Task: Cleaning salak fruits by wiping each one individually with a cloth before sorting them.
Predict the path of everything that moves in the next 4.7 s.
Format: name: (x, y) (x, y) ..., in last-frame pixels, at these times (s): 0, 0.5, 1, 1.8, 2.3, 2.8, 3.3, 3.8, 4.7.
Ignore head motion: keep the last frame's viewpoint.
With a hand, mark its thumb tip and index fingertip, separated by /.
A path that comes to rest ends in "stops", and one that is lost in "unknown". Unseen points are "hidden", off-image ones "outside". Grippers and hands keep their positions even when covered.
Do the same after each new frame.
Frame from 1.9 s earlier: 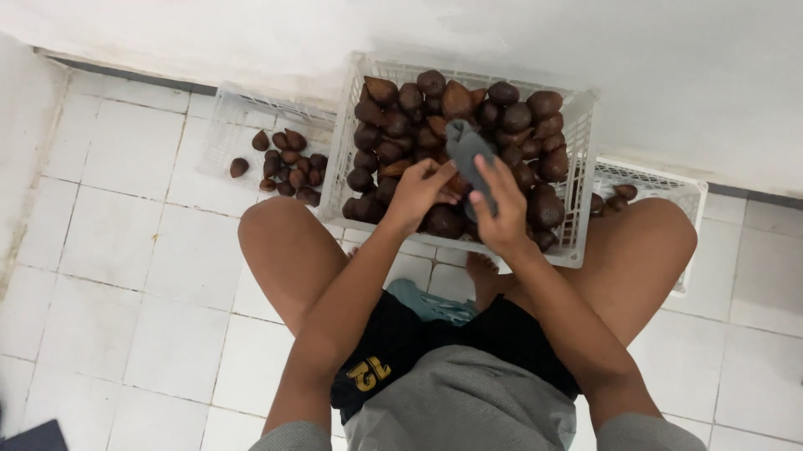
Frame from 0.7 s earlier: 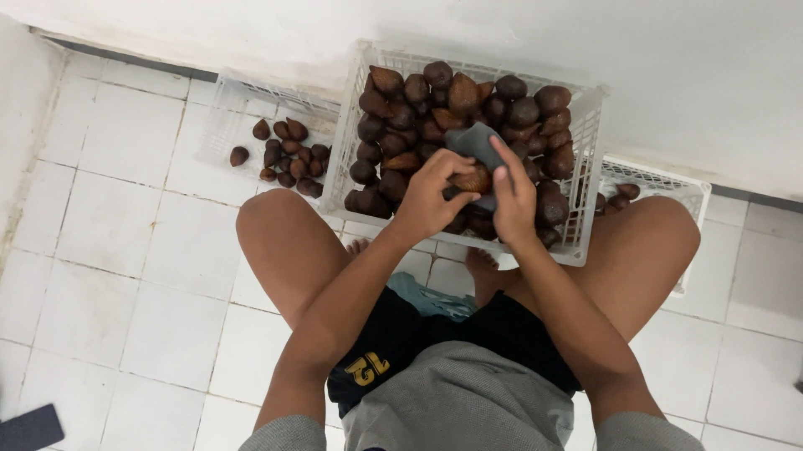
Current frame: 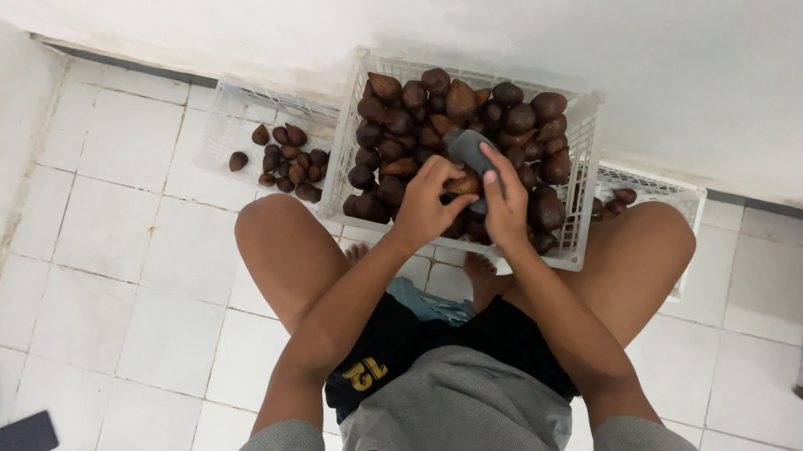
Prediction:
gray cloth: (472, 153) (478, 167) (428, 136) (239, 78) (305, 123) (340, 146) (266, 61) (492, 90) (581, 130)
brown salak fruit: (464, 183) (459, 172) (407, 141) (232, 101) hidden hidden hidden (297, 133) (297, 133)
left hand: (476, 194)/(460, 181) (462, 187)/(456, 166) (415, 154)/(415, 129) (164, 104)/(150, 94) (130, 80)/(133, 79) (137, 86)/(138, 83) (184, 61)/(180, 59) (331, 62)/(338, 68) (394, 186)/(385, 181)
right hand: (490, 174)/(483, 148) (494, 165)/(488, 143) (445, 132)/(436, 116) (238, 89)/(236, 68) (298, 135)/(310, 121) (338, 132)/(344, 138) (274, 66)/(262, 54) (517, 85)/(514, 60) (615, 131)/(613, 119)

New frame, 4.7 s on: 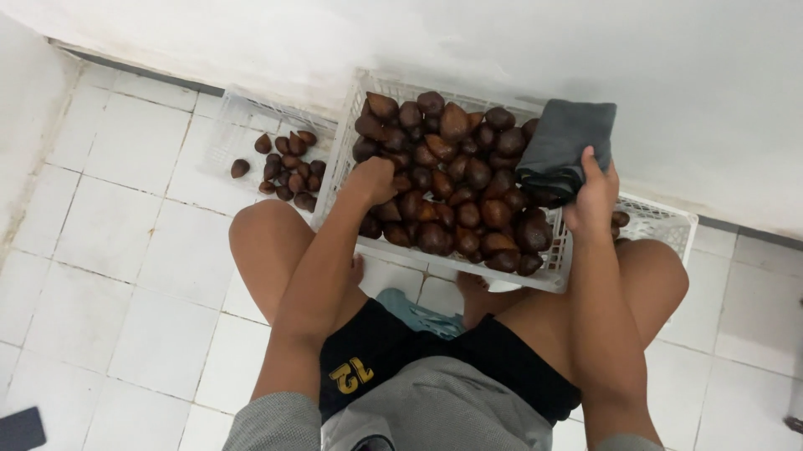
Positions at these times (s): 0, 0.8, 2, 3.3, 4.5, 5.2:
gray cloth: (567, 147) (539, 148) (483, 164) (474, 184) (476, 174) (479, 195)
pointed orange-brown salak fruit: (399, 183) (451, 163) (460, 179) (463, 190) (452, 182) (470, 199)
left hand: (393, 187)/(384, 183) (425, 159)/(433, 152) (464, 189)/(466, 169) (465, 198)/(467, 182) (460, 192)/(456, 183) (472, 207)/(474, 190)
right hand: (596, 148)/(596, 138) (572, 152)/(572, 140) (486, 188)/(492, 161) (487, 188)/(485, 169) (475, 199)/(477, 165) (497, 186)/(490, 176)

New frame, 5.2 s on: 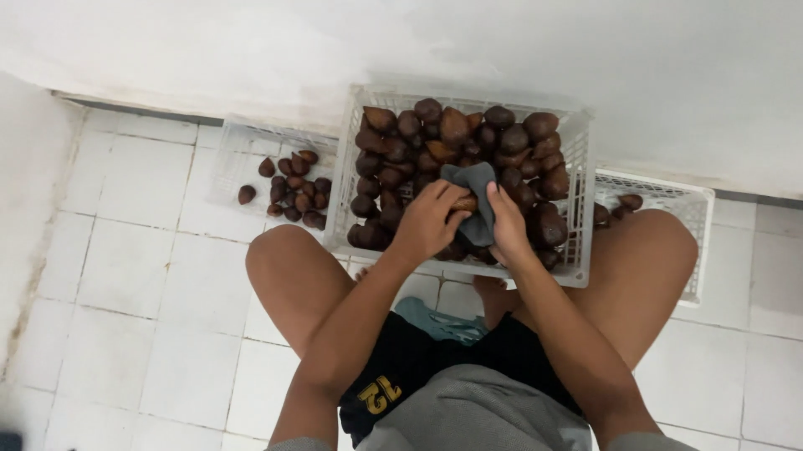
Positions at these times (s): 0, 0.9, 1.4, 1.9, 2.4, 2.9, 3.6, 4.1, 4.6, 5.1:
pointed orange-brown salak fruit: (463, 203) (453, 203) (455, 197) (467, 198) (461, 201) (464, 204) (462, 201) (456, 198) (458, 202) (442, 191)
left hand: (468, 209)/(468, 192) (469, 206)/(463, 192) (463, 196)/(458, 196) (469, 204)/(477, 187) (460, 198)/(462, 199) (465, 209)/(467, 195) (469, 206)/(464, 193) (465, 203)/(462, 184) (474, 213)/(459, 185) (460, 194)/(440, 177)
right hand: (492, 183)/(485, 172) (483, 198)/(476, 175) (491, 196)/(484, 179) (500, 192)/(496, 170) (485, 209)/(472, 187) (494, 195)/(492, 175) (492, 198)/(485, 180) (485, 202)/(483, 179) (499, 194)/(494, 179) (510, 195)/(507, 176)

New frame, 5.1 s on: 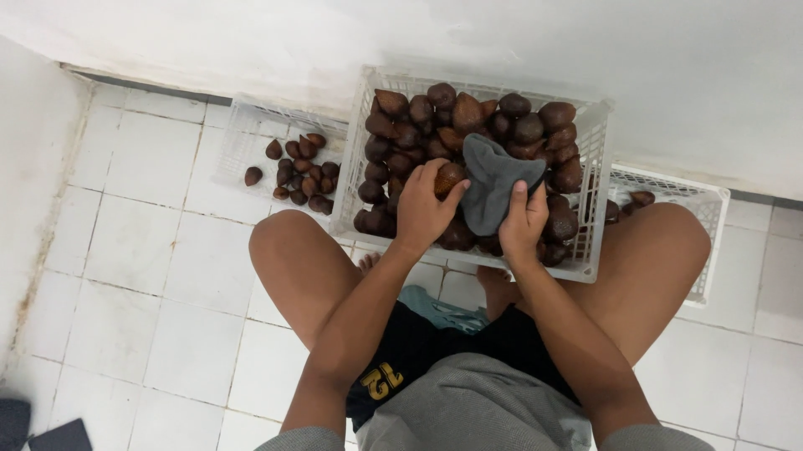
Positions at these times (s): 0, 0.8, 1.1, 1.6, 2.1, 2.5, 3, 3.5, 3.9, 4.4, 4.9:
gray cloth: (497, 179) (477, 186) (481, 183) (465, 182) (475, 183) (486, 174) (473, 179) (483, 171) (480, 179) (485, 174) (473, 178)
left hand: (468, 181)/(448, 163) (445, 171)/(459, 160) (441, 165)/(445, 164) (444, 169)/(449, 163) (468, 193)/(464, 179) (457, 180)/(465, 162) (458, 180)/(458, 161) (462, 171)/(453, 155) (469, 185)/(461, 165) (466, 178)/(455, 158) (459, 187)/(452, 160)
right hand: (519, 184)/(517, 164) (488, 188)/(480, 193) (493, 182)/(484, 190) (473, 200)/(475, 170) (477, 200)/(463, 186) (498, 176)/(484, 190) (475, 197)/(476, 161) (496, 181)/(480, 190) (485, 193)/(469, 208) (498, 181)/(484, 193) (477, 192)/(464, 208)

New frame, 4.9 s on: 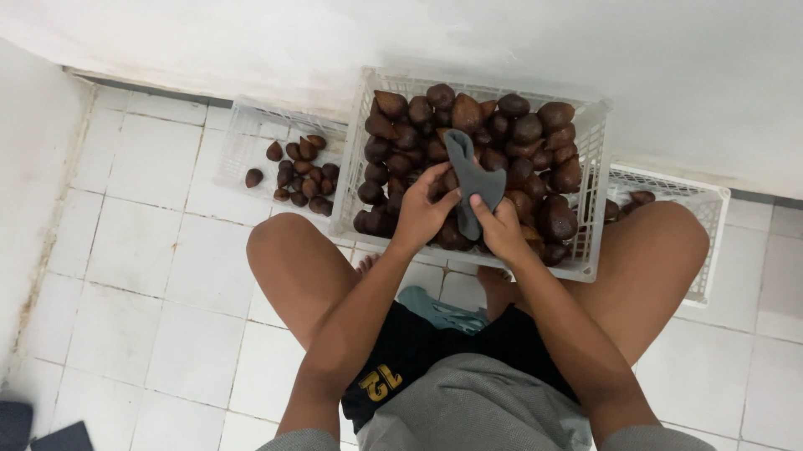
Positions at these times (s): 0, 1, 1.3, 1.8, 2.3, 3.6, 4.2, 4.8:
gray cloth: (474, 180) (483, 183) (481, 183) (472, 177) (466, 196) (492, 192) (504, 189) (507, 186)
left hand: (461, 189)/(453, 163) (462, 175)/(455, 162) (455, 171)/(454, 160) (453, 177)/(452, 166) (432, 181)/(437, 159) (436, 168)/(441, 150) (443, 181)/(449, 150) (446, 177)/(450, 151)
right hand: (478, 195)/(465, 211) (493, 174)/(480, 195) (492, 174)/(478, 197) (467, 186)/(464, 178) (481, 210)/(468, 194) (497, 192)/(504, 175) (494, 186)/(503, 183) (501, 181)/(506, 178)

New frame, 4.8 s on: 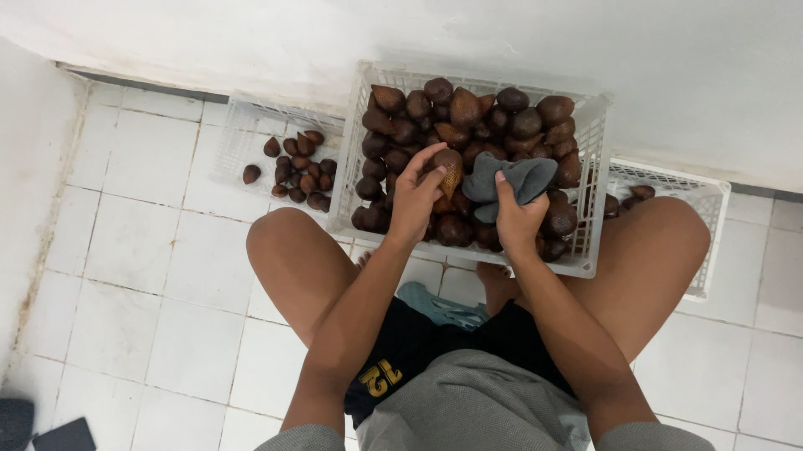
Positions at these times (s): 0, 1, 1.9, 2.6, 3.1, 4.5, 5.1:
gray cloth: (506, 180) (505, 179) (494, 177) (495, 182) (522, 164) (478, 183) (516, 159)
pointed orange-brown salak fruit: (447, 170) (448, 166) (465, 170) (475, 181) (466, 186) (451, 172) (458, 172)
left hand: (443, 172)/(447, 145) (452, 179)/(445, 142) (462, 175)/(450, 159) (474, 195)/(462, 177) (468, 197)/(453, 181) (460, 178)/(448, 167) (461, 178)/(451, 165)
right hand: (500, 174)/(504, 172) (497, 175)/(504, 170) (509, 169)/(500, 169) (471, 181)/(485, 192) (522, 155)/(540, 159) (491, 184)/(475, 189) (554, 159)/(538, 160)

